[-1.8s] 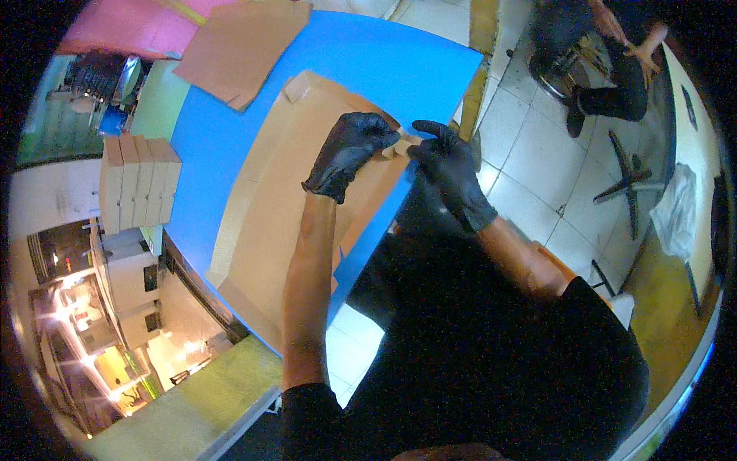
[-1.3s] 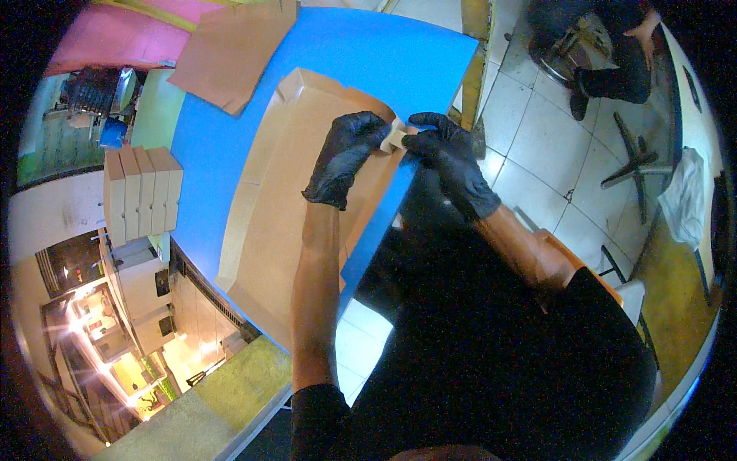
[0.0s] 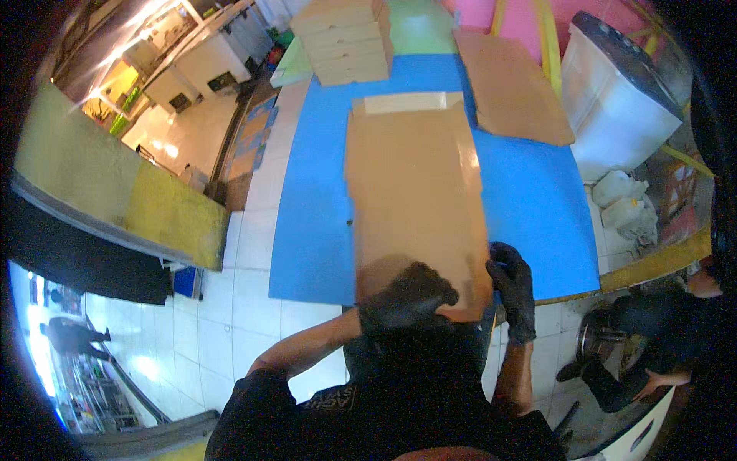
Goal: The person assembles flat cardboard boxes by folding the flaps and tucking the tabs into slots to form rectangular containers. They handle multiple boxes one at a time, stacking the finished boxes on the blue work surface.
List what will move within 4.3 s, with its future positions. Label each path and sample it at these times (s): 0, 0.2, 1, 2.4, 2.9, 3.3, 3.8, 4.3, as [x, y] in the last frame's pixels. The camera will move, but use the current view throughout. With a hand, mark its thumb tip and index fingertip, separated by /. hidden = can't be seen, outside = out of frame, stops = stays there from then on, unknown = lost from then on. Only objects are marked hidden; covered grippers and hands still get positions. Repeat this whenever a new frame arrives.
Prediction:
brown cardboard box: [415, 202] [397, 196] [393, 196] [386, 200] [375, 197] [375, 217] [379, 216] [381, 214]
left hand: [441, 310]/[445, 300] [446, 308]/[444, 302] [412, 293]/[406, 294] [415, 293]/[415, 285] [331, 312]/[349, 304] [348, 292]/[351, 255] [422, 280]/[424, 269] [471, 256]/[471, 247]
right hand: [487, 264]/[491, 249] [458, 277]/[458, 262] [431, 298]/[436, 274] [424, 293]/[436, 258] [480, 242]/[490, 206] [468, 266]/[465, 247] [489, 275]/[491, 260] [481, 264]/[497, 244]

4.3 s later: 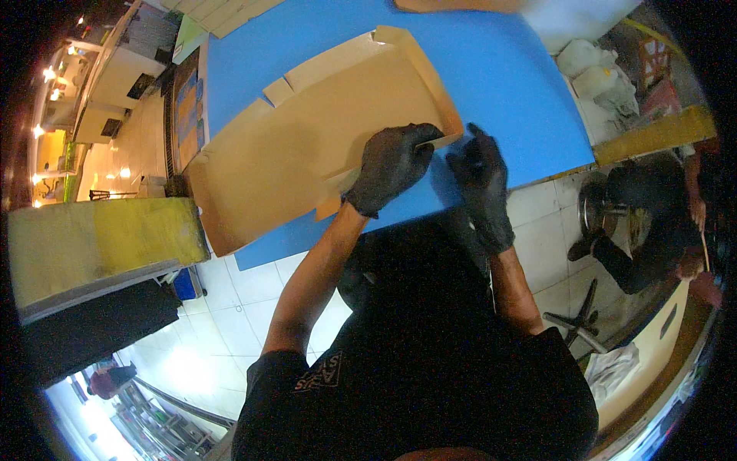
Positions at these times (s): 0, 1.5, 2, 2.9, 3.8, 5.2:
brown cardboard box: [317, 136] [314, 133] [316, 134] [311, 139] [326, 88] [323, 76]
left hand: [435, 149]/[433, 139] [443, 122]/[446, 121] [449, 123]/[450, 125] [445, 137]/[440, 136] [430, 169]/[409, 159] [394, 133]/[383, 130]
right hand: [449, 156]/[461, 128] [457, 136]/[470, 116] [458, 136]/[471, 119] [497, 124]/[502, 111] [422, 138]/[414, 110] [409, 133]/[403, 120]

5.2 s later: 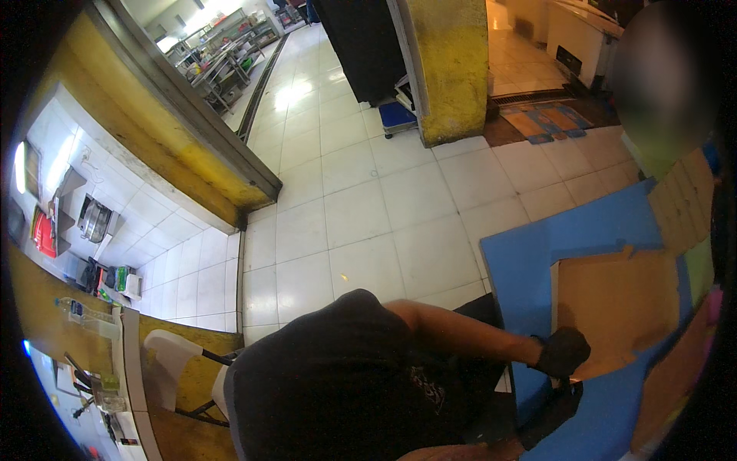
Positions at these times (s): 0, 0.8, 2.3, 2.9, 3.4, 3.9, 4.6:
brown cardboard box: [616, 309] [615, 309] [579, 328] [558, 352] [577, 334] [605, 278] [602, 266]
left hand: [567, 369]/[569, 359] [560, 376]/[563, 362] [574, 289]/[576, 277] [556, 308]/[554, 302] [562, 293]/[571, 283] [609, 333]/[599, 327] [591, 313]/[593, 307]
right hand: [565, 381]/[573, 374] [562, 378]/[571, 371] [586, 366]/[590, 372] [578, 388]/[577, 391] [590, 382]/[593, 379] [615, 332]/[616, 323] [608, 334]/[608, 329]

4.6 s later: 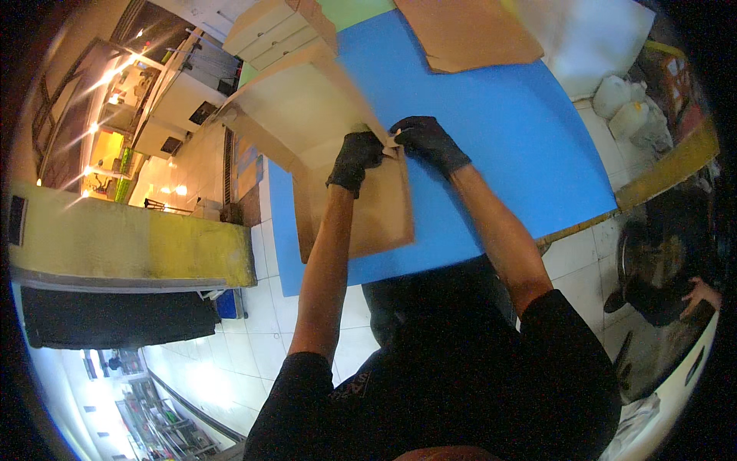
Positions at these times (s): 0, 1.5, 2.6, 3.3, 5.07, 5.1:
brown cardboard box: [328, 156] [331, 166] [392, 123] [406, 127] [413, 132] [414, 132]
left hand: [381, 159]/[375, 156] [391, 156]/[383, 155] [362, 164]/[348, 153] [349, 173]/[347, 166] [357, 177]/[355, 174] [357, 177]/[355, 173]
right hand: [398, 139]/[395, 138] [396, 153]/[402, 141] [359, 160]/[366, 156] [359, 173]/[363, 162] [360, 175]/[365, 171] [362, 174]/[367, 169]

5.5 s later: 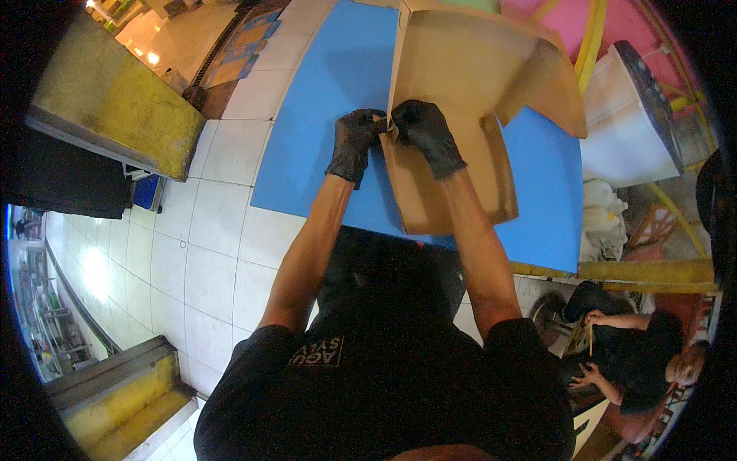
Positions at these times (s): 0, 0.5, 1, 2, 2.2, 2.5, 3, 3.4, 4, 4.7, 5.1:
brown cardboard box: [461, 118] [456, 112] [461, 111] [446, 115] [437, 114] [440, 147] [449, 136] [446, 98] [428, 77] [451, 55] outside
left hand: [389, 122]/[386, 118] [388, 122]/[390, 121] [397, 122]/[389, 113] [391, 107]/[394, 78] [366, 90]/[374, 72] [358, 109]/[373, 80] [394, 179]/[390, 143] [435, 145]/[422, 109] [431, 110]/[444, 112] [393, 62]/[389, 54] [406, 74]/[403, 68]
right hand: [397, 119]/[397, 119] [387, 127]/[398, 123] [414, 128]/[414, 123] [505, 113]/[512, 107] [504, 123]/[507, 112] [513, 168]/[522, 141] [484, 197]/[511, 166] [463, 171]/[495, 142] [448, 150]/[482, 119] [496, 127]/[499, 91] [520, 6]/outside

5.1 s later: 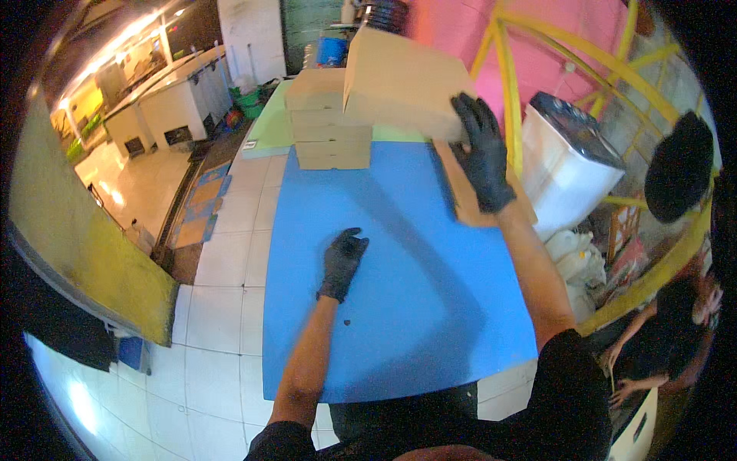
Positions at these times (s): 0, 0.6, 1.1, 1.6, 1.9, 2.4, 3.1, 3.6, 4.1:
brown cardboard box: [405, 86] [327, 76] stops
flat brown cardboard box blank: [470, 190] [470, 190] [470, 190] [477, 169] [475, 171] [510, 118] [465, 297] [517, 291] [457, 287]
left hand: [367, 239]/[362, 232] [375, 246]/[371, 243] [367, 244]/[364, 239] [359, 246]/[358, 241] [362, 245]/[360, 241] [361, 243]/[361, 239] [313, 212]/[316, 204] [417, 209]/[396, 161] [348, 236]/[315, 215]
right hand: [454, 140]/[454, 100] [361, 101]/[356, 66] [450, 191]/[461, 183] [459, 201]/[461, 201] [468, 193]/[469, 189] [545, 142]/[544, 136] [538, 364]/[541, 355] [575, 321]/[582, 304] [549, 341]/[553, 326]

